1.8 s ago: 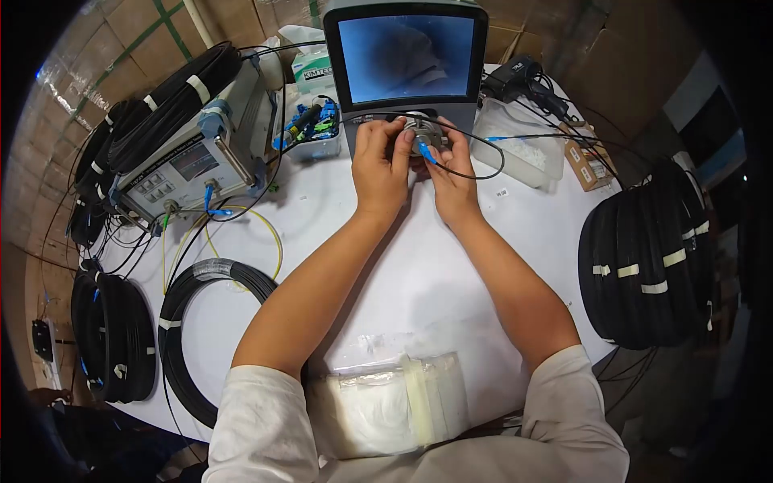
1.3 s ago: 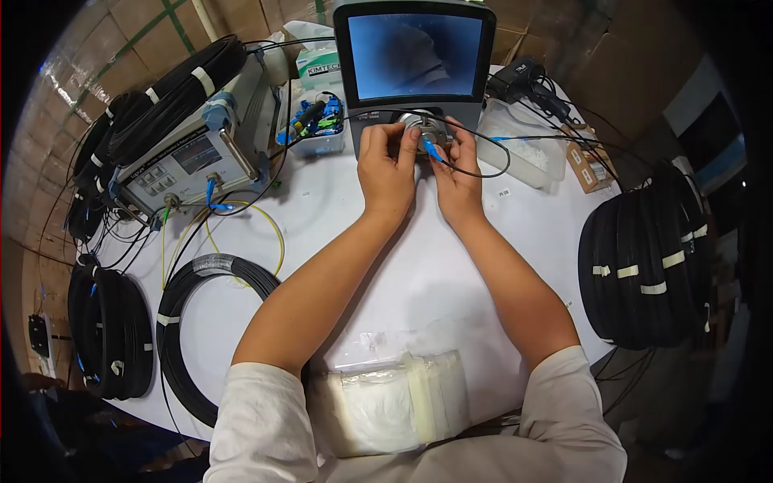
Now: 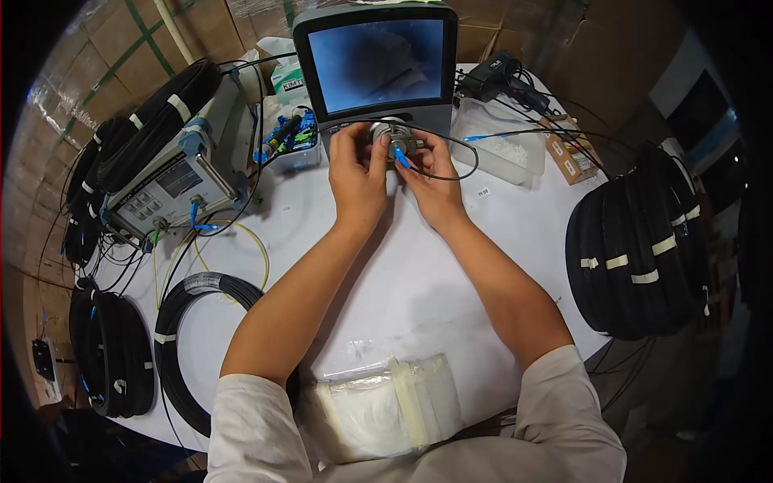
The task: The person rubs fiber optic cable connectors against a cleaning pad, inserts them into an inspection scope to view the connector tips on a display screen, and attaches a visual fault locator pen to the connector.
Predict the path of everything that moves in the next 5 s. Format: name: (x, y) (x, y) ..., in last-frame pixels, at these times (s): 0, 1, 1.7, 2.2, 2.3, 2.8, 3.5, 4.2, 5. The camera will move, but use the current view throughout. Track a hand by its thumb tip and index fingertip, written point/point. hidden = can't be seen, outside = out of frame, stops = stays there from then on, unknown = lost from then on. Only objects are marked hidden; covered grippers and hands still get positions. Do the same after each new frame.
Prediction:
right hand: (395, 163)/(412, 131) (388, 168)/(408, 135) (390, 169)/(410, 133) (388, 171)/(407, 134) (388, 172)/(408, 133) (387, 173)/(408, 136) (389, 170)/(409, 135) (421, 145)/(412, 147) (421, 143)/(414, 141)

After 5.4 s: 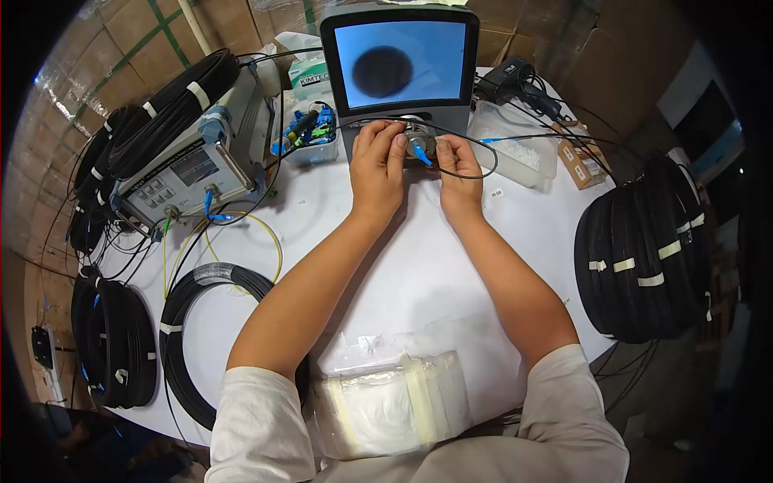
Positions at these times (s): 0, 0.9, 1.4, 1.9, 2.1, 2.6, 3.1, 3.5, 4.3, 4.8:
black fiber optic cable with blue connector: (422, 155) (421, 154) (421, 154) (413, 165) (402, 238) (395, 408) (401, 400) (400, 397) (397, 405) (401, 408)
right hand: (439, 142)/(432, 140) (429, 144)/(425, 133) (423, 152)/(433, 135) (408, 173)/(413, 158) (396, 248)/(392, 237) (385, 409)/(379, 408) (385, 409)/(390, 409) (388, 408)/(395, 406) (388, 413)/(392, 412) (390, 412)/(394, 413)

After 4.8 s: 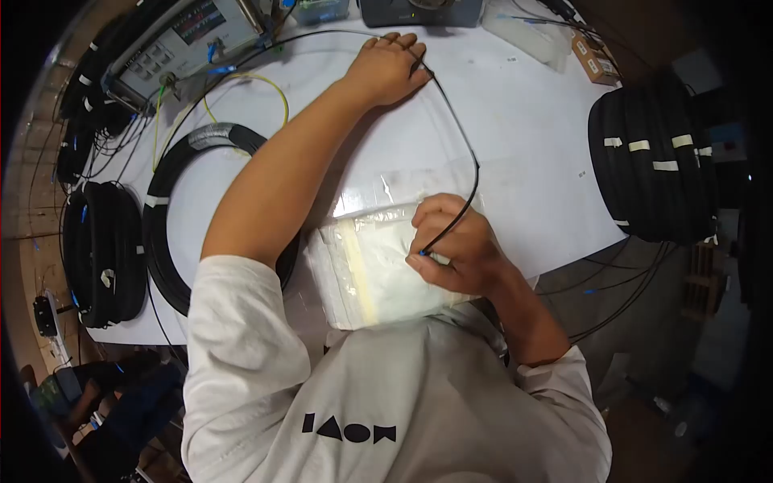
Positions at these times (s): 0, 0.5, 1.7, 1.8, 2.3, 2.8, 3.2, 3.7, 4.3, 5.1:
black fiber optic cable with blue connector: (424, 252) (426, 243) (457, 151) (469, 104) outside (443, 8) (441, 3) (441, 7) (439, 3) (420, 78)
left hand: (428, 74)/(418, 45) (427, 73)/(420, 45) (412, 19)/outside (421, 5)/outside (433, 13)/outside (428, 15)/outside (427, 17)/outside (422, 15)/outside (427, 15)/outside (434, 14)/outside
right hand: (412, 254)/(418, 254) (411, 248)/(421, 248) (449, 156)/(449, 142) (456, 107)/(458, 90) (440, 7)/outside (435, 7)/outside (429, 9)/outside (425, 13)/outside (428, 10)/outside (416, 83)/(424, 65)

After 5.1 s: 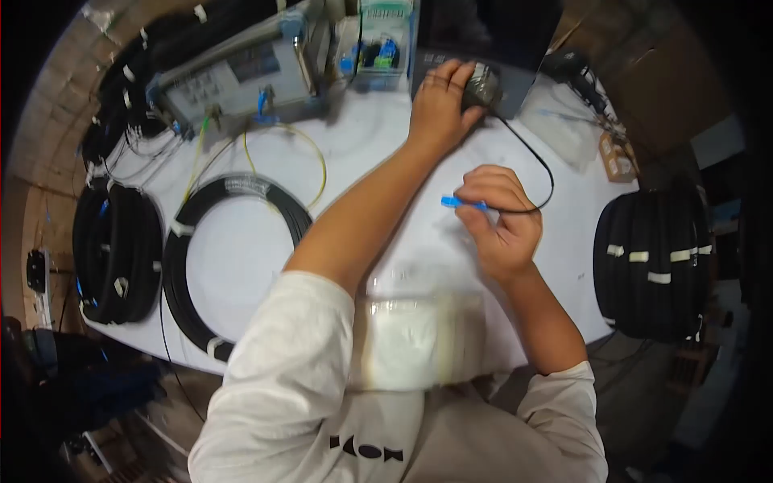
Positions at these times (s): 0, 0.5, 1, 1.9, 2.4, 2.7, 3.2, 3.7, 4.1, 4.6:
black fiber optic cable with blue connector: (459, 203) (405, 353) (407, 346) (411, 337) (406, 333) (427, 321) (534, 144) (492, 102) stops
right hand: (454, 206)/(465, 191) (403, 360)/(405, 350) (403, 359)/(405, 348) (407, 346)/(401, 335) (406, 344)/(396, 332) (416, 335)/(411, 317) (534, 146)/(537, 137) (487, 110)/(500, 103) (484, 108)/(497, 110) (479, 103)/(492, 103)

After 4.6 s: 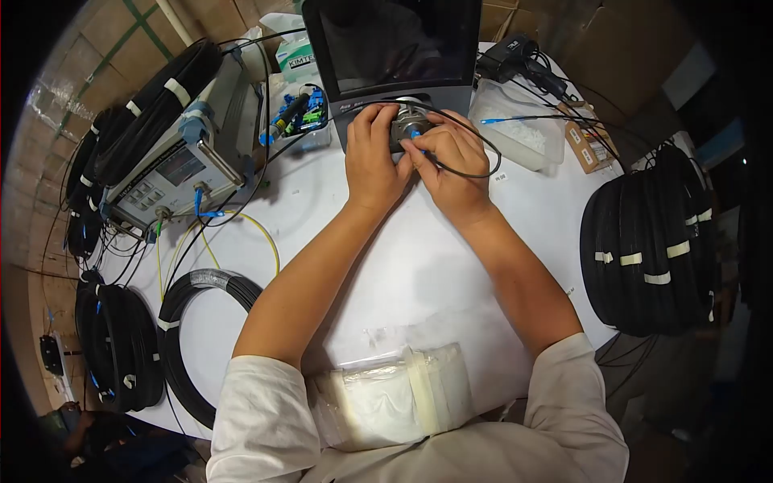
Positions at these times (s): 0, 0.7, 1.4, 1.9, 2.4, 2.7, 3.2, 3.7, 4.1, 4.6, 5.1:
black fiber optic cable with blue connector: (417, 140) (420, 139) (408, 363) (387, 412) (384, 416) (390, 412) (392, 407) (392, 408) (391, 411) stops
right hand: (407, 146)/(420, 143) (411, 149)/(427, 127) (401, 370)/(401, 356) (388, 416)/(384, 410) (389, 418)/(381, 414) (393, 417)/(385, 414) (395, 417)/(387, 412) (392, 414)/(387, 409) (395, 419)/(389, 415) stops

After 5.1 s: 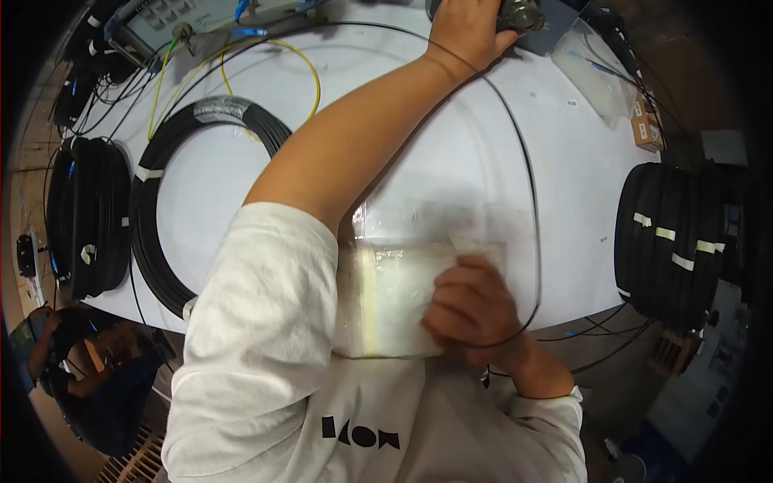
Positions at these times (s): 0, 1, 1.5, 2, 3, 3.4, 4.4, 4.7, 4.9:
black fiber optic cable with blue connector: (430, 318) (428, 327) (426, 326) (431, 321) (543, 32) (535, 26) (529, 30) (523, 31) (521, 32)
right hand: (433, 322)/(434, 313) (428, 327)/(433, 321) (429, 326)/(433, 321) (440, 321)/(444, 314) (536, 35)/(549, 28) (527, 33)/(543, 36) (512, 33)/(548, 19) (508, 36)/(544, 18) (507, 36)/(535, 15)

